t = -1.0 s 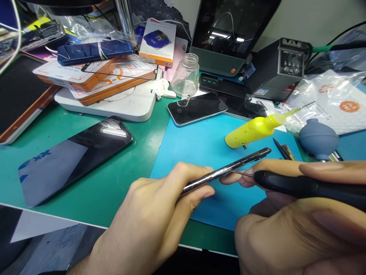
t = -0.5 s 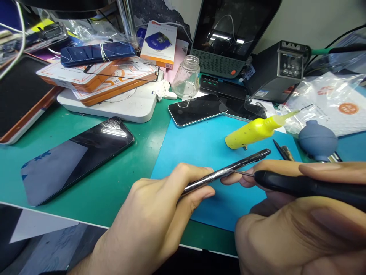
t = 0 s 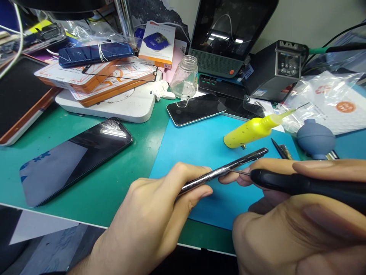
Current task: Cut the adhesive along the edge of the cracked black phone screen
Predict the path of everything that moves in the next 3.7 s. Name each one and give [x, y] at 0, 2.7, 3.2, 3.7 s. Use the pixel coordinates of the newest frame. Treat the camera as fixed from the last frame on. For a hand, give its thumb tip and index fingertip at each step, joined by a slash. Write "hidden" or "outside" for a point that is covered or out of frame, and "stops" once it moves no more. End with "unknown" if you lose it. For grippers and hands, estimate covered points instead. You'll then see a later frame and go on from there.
cracked black phone: [220, 172] [218, 178] [222, 181] [222, 180]
black precision screwdriver: [306, 186] [330, 188] hidden hidden
left hand: [203, 184]/[211, 176] [204, 193]/[213, 172] [208, 196]/[216, 172] [208, 196]/[217, 171]
right hand: [286, 175]/[271, 163] [352, 217]/[270, 187] unknown

